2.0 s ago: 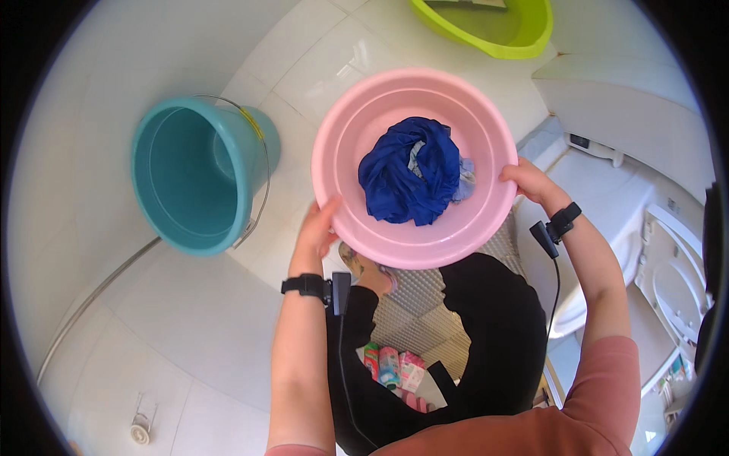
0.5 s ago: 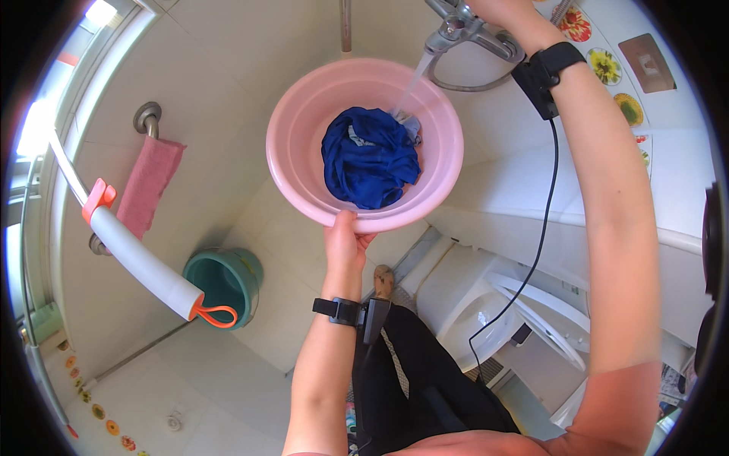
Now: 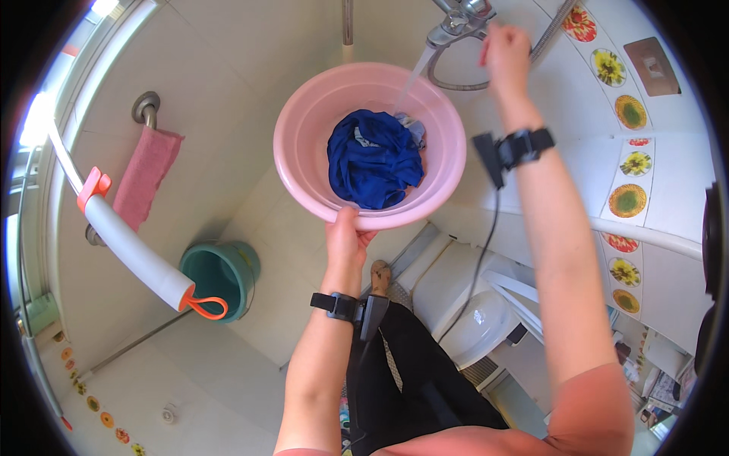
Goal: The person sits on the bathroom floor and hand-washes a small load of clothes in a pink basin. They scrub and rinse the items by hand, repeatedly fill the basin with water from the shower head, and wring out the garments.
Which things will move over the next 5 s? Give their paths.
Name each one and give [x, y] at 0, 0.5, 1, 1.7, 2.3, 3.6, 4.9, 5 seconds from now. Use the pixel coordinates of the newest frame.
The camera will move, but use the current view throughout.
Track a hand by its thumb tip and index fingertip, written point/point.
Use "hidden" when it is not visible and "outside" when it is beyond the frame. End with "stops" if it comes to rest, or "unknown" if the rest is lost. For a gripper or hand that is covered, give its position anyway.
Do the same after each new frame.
pink plastic basin: [370, 146] [365, 149] [372, 147] [376, 147] [375, 151] [387, 151] [371, 127] [373, 128]
bundle of blue and grey clothes: [375, 158] [372, 160] [375, 160] [380, 159] [379, 162] [390, 152] [360, 132] [361, 134]
chrome faucet handle: [475, 7] [475, 7] [475, 7] [482, 1] outside [500, 9] [530, 32] [529, 33]
left hand: [351, 208]/[357, 206] [349, 214]/[355, 210] [357, 212]/[361, 207] [355, 212]/[355, 204] [357, 212]/[360, 207] [361, 222]/[366, 217] [352, 197]/[352, 185] [353, 198]/[354, 187]
right hand: [476, 28]/[475, 35] [421, 43]/[412, 53] outside outside/[506, 3] outside/[517, 3] outside/[527, 8] outside/[538, 14] outside/[538, 13]

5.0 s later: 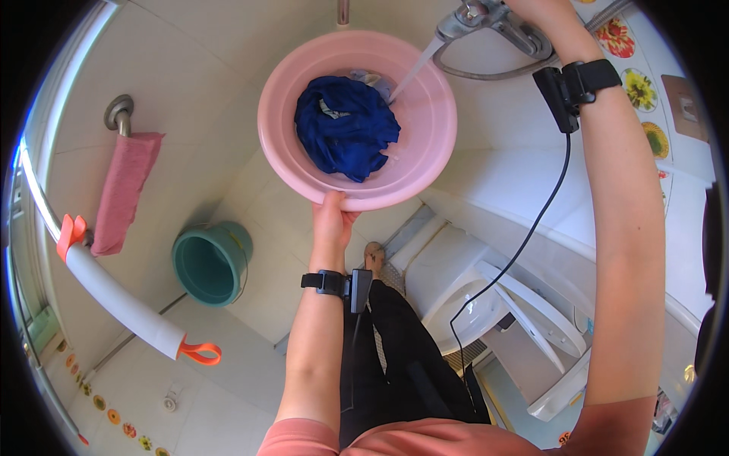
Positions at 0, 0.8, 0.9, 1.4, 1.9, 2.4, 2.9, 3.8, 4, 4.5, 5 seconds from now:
pink plastic basin: [358, 121] [375, 147] [377, 149] [379, 165] [383, 144] [390, 133] [383, 141] [295, 252] [284, 260] [285, 240] [276, 246]
bundle of blue and grey clothes: [346, 127] [364, 152] [366, 154] [369, 168] [375, 146] [382, 135] [375, 142] [279, 257] [271, 264] [273, 243] [269, 246]
left hand: [339, 190]/[339, 179] [351, 208]/[349, 196] [351, 210]/[348, 196] [353, 221]/[349, 208] [360, 197]/[355, 184] [371, 186]/[367, 175] [365, 198]/[362, 187] [276, 315]/[276, 296] [270, 308]/[267, 292] [273, 281]/[269, 269] [262, 264]/[251, 253]
right hand: outside/[517, 1] outside outside outside outside outside outside [349, 232]/[344, 212] [325, 243]/[322, 226] [310, 225]/[311, 216] [275, 232]/[282, 216]

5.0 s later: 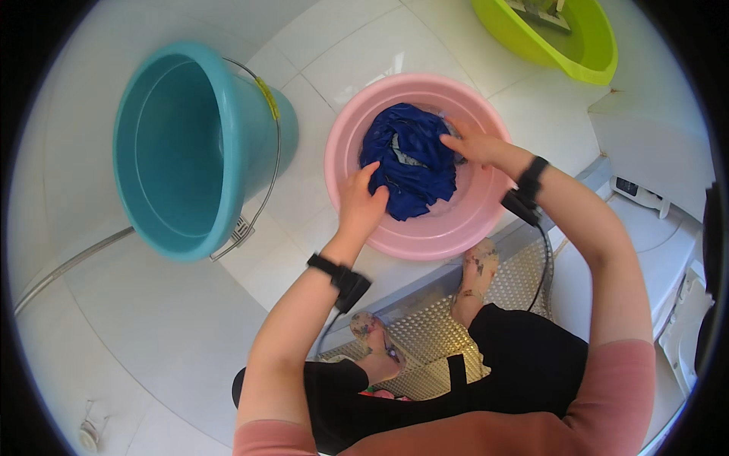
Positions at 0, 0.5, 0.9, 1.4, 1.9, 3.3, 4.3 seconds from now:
bundle of blue and grey clothes: [409, 160] [421, 183] [412, 169] [437, 175] [434, 172] [399, 164] [425, 186]
left hand: [376, 188]/[363, 160] [419, 231]/[413, 196] [416, 205]/[413, 181] [429, 172]/[412, 144] [431, 173]/[414, 151] [407, 165]/[413, 139] [429, 159]/[417, 151]
right hand: [442, 139]/[447, 126] [457, 198]/[439, 180] [431, 184]/[413, 171] [448, 149]/[434, 120] [456, 132]/[445, 112] [491, 157]/[489, 130] [488, 152]/[485, 128]

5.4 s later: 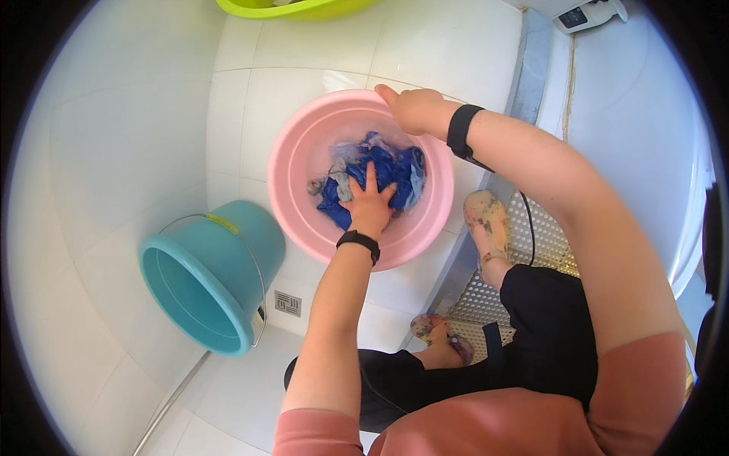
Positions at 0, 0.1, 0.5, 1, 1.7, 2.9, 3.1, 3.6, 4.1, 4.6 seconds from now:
bundle of blue and grey clothes: [369, 180] [369, 175] [370, 188] [382, 194] [363, 169] [359, 185] [360, 180] [361, 189] [380, 185] [373, 193]
left hand: [388, 212]/[392, 189] [381, 186]/[383, 169] [342, 178]/[342, 179] [389, 207]/[383, 178] [352, 177]/[341, 163] [386, 238]/[381, 194] [383, 222]/[387, 181] [351, 180]/[341, 174] [382, 173]/[354, 148] [382, 216]/[406, 195]

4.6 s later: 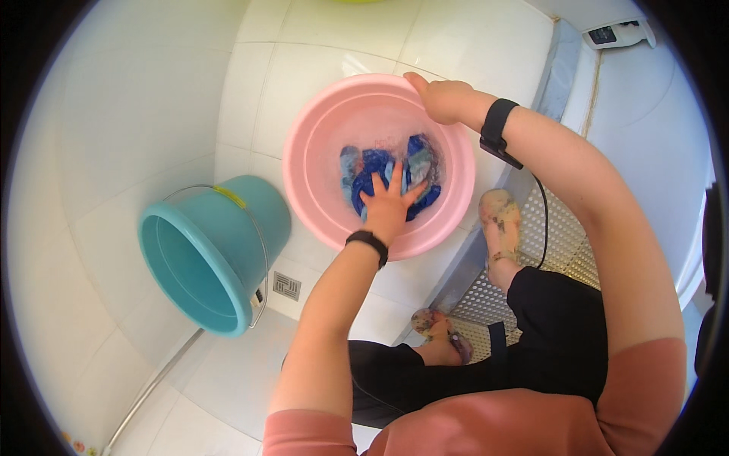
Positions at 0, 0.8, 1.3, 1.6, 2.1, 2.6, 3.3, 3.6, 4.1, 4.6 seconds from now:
bundle of blue and grey clothes: [388, 180] [314, 192] [375, 167] [385, 165] [386, 192] [391, 168] [390, 192] [382, 189] [383, 171] [393, 190]
left hand: [395, 205]/[422, 186] [269, 201]/[275, 178] [357, 183]/[340, 170] [407, 154]/[373, 123] [402, 241]/[409, 197] [400, 140]/[395, 134] [404, 216]/[402, 194] [391, 206]/[404, 194] [383, 169]/[368, 163] [404, 179]/[398, 150]

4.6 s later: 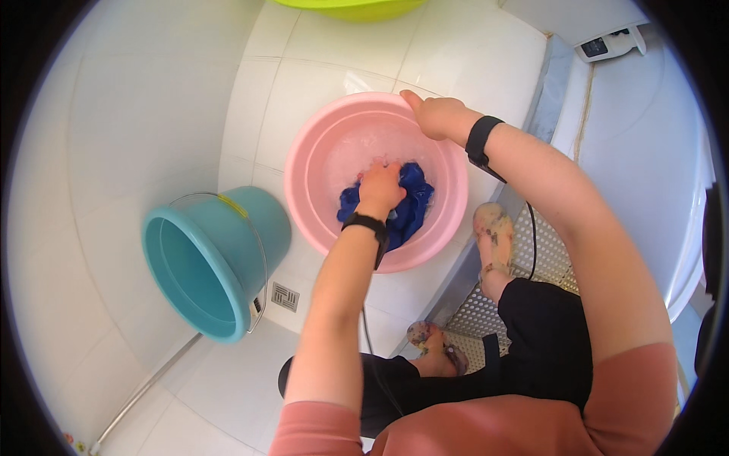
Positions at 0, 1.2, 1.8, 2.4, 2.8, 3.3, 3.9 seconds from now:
bundle of blue and grey clothes: [390, 204] [395, 182] [388, 186] [390, 185] [391, 201] [386, 175] [391, 190]
left hand: [400, 193]/[395, 166] [396, 164]/[368, 148] [402, 219]/[414, 184] [420, 181]/[415, 150] [390, 254]/[397, 212] [399, 180]/[382, 163] [392, 165]/[377, 151]

